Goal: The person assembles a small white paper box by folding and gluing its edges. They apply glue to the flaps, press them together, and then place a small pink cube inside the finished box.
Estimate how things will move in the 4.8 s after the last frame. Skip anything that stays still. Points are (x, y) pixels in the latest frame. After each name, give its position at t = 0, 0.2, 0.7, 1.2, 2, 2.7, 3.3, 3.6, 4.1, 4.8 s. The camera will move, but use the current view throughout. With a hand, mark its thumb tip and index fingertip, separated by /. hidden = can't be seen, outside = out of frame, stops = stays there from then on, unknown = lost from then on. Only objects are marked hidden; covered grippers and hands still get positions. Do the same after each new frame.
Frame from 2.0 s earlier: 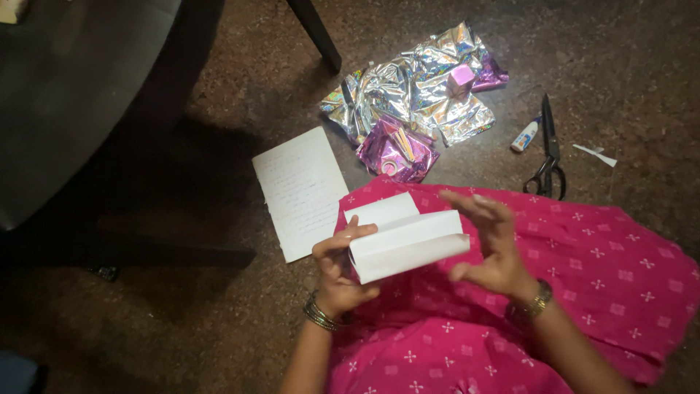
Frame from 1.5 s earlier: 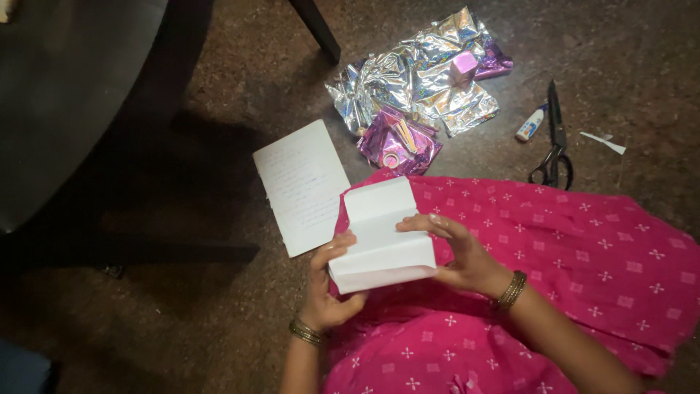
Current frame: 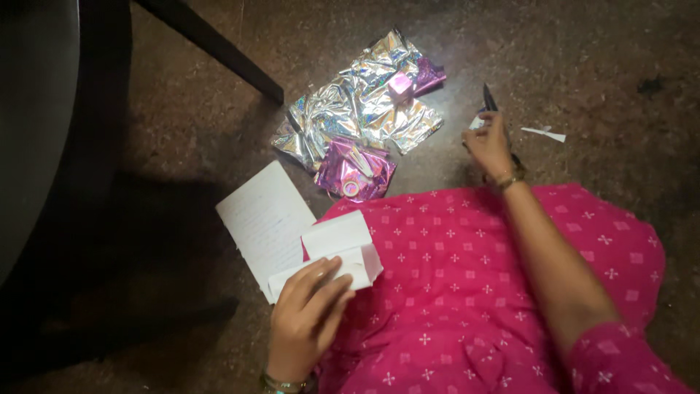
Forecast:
white paper-covered box: (336, 263) (343, 258) (345, 257) (331, 257) (320, 261) (323, 256) (329, 255) (330, 252) (323, 252) (321, 250)
white glue bottle with blue nozzle: (478, 124) (485, 124) (468, 135) (420, 260) (405, 268) (437, 195) (476, 133) (478, 136) (476, 137) (456, 143)
right hand: (464, 130)/(481, 111) (484, 119)/(517, 100) (462, 139)/(492, 115) (441, 269)/(458, 216) (431, 275)/(441, 234) (447, 194)/(446, 180) (468, 133)/(490, 100) (469, 137)/(491, 105) (473, 138)/(499, 107) (446, 221)/(427, 202)

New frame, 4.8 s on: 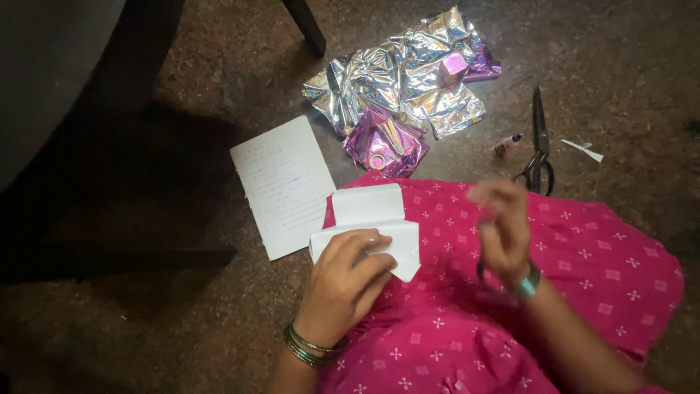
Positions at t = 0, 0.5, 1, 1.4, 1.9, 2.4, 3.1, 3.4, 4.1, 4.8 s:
white paper-covered box: (369, 229) (370, 230) (370, 231) (370, 230) (369, 230) (370, 229) (375, 234) (369, 236) (355, 237) (359, 235)
left hand: (388, 274)/(387, 261) (393, 275)/(391, 264) (395, 276)/(394, 264) (394, 275)/(394, 263) (394, 275)/(394, 262) (401, 274)/(392, 251) (359, 275)/(329, 242) (358, 276)/(339, 255) (359, 283)/(344, 255) (365, 288)/(348, 270)
right hand: (487, 223)/(476, 200) (454, 255)/(418, 237) (456, 256)/(424, 259) (457, 253)/(430, 255) (461, 251)/(431, 246) (437, 280)/(451, 228) (423, 267)/(448, 200) (430, 274)/(444, 203) (397, 277)/(378, 238) (411, 287)/(375, 268)

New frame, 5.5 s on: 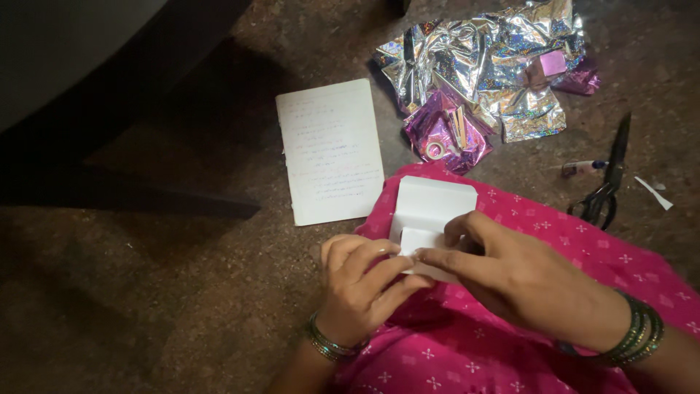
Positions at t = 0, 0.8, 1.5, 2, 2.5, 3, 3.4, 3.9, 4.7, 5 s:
white paper-covered box: (434, 230) (438, 234) (448, 236) (449, 236) (451, 238) (460, 233) (458, 228) (458, 230) (445, 228) (440, 215)
left hand: (425, 284)/(407, 263) (424, 285)/(406, 264) (419, 284)/(400, 264) (421, 284)/(400, 262) (420, 282)/(395, 261) (423, 271)/(405, 259) (447, 272)/(457, 252) (435, 262)/(446, 242) (421, 259)/(421, 234) (423, 256)/(402, 206)
right hand: (460, 282)/(425, 251) (489, 283)/(462, 260) (524, 289)/(485, 270) (543, 298)/(503, 289) (528, 325)/(528, 309) (474, 310)/(487, 299) (474, 302)/(478, 291) (486, 273)/(527, 261) (484, 280)/(574, 205) (462, 251)/(540, 187)

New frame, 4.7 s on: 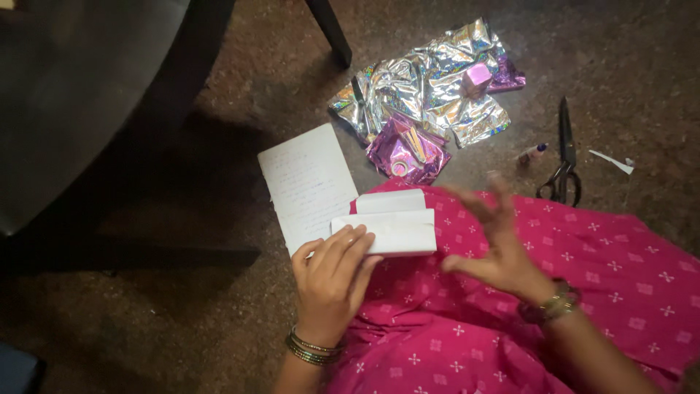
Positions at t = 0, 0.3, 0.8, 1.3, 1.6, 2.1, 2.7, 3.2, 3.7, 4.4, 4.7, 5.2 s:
white paper-covered box: (388, 227) (397, 218) (429, 220) (522, 228) (523, 202) (521, 196) (552, 129) (531, 111) (533, 119) (552, 133) (523, 131) (484, 99)
white glue bottle with blue nozzle: (532, 154) (532, 154) (532, 154) hidden hidden hidden hidden hidden hidden hidden hidden (548, 184)
left hand: (376, 259)/(368, 236) (378, 255)/(342, 215) (394, 231)/(379, 179) (478, 153)/(498, 149) (507, 142)/(536, 161) (501, 155)/(525, 167) (489, 159)/(506, 177) (479, 131)/(502, 124) (508, 136)/(506, 127) (521, 148)/(513, 129) (505, 134)/(482, 123) (467, 114)/(457, 107)
right hand: (444, 266)/(488, 181) (427, 246)/(474, 173) (469, 268)/(545, 186) (573, 204)/outside (595, 155)/(652, 105) (583, 167)/(629, 103) (631, 146)/(641, 113) (577, 149)/(589, 134) (616, 146)/(615, 124) (594, 143)/(637, 125) (578, 150)/(638, 118) (531, 192)/(588, 152)

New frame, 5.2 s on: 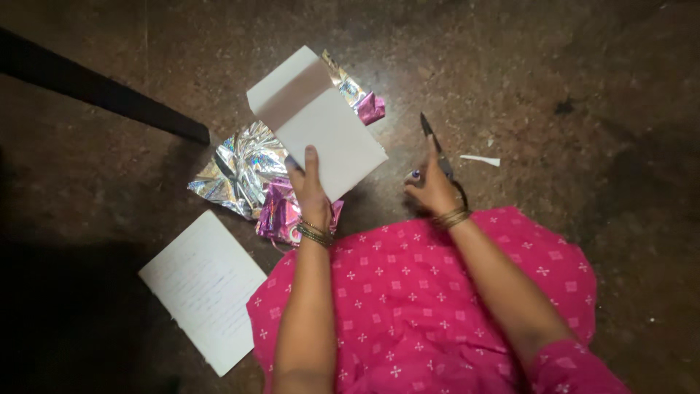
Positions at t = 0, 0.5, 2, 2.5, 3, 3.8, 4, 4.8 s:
white paper-covered box: (319, 128) (335, 134) (401, 147) (401, 157) (399, 153) (409, 172) (407, 176) (392, 177)
white glue bottle with blue nozzle: (415, 177) (517, 110) (505, 108) stops
left hand: (308, 149)/(302, 142) (322, 154)/(311, 145) (388, 178)/(363, 146) (380, 193)/(373, 152) (379, 187)/(367, 147) (389, 199)/(386, 157) (391, 199)/(386, 161) (373, 162)/(374, 156)
right hand: (409, 186)/(436, 137) (513, 113)/(567, 73) (428, 156)/(448, 153) (432, 164)/(445, 140) (434, 168)/(449, 142) (427, 158)/(441, 110) (423, 160)/(430, 108) (426, 131)/(431, 94)

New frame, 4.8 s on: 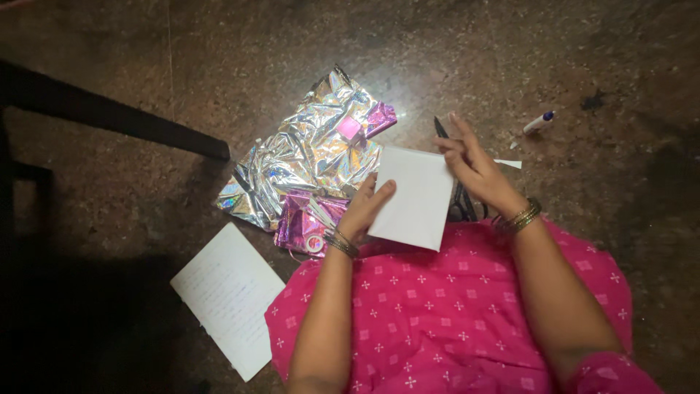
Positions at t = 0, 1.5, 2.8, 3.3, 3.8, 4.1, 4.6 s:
white paper-covered box: (412, 197) (414, 176) stops
white handwritten notebook: (229, 299) (229, 299) (229, 299) (229, 299) (229, 299) (236, 278) (236, 269)
left hand: (393, 184)/(394, 175) (327, 217)/(321, 212) (281, 281)/(281, 271) (303, 285)/(310, 275) (288, 261)/(254, 264) (256, 279)/(208, 297) (233, 283)/(207, 286)
right hand: (447, 154)/(453, 115) (457, 169)/(459, 152) (469, 186)/(479, 169) (432, 189)/(449, 169) (438, 189)/(452, 169) (446, 196)/(459, 177) (419, 227)/(430, 204)

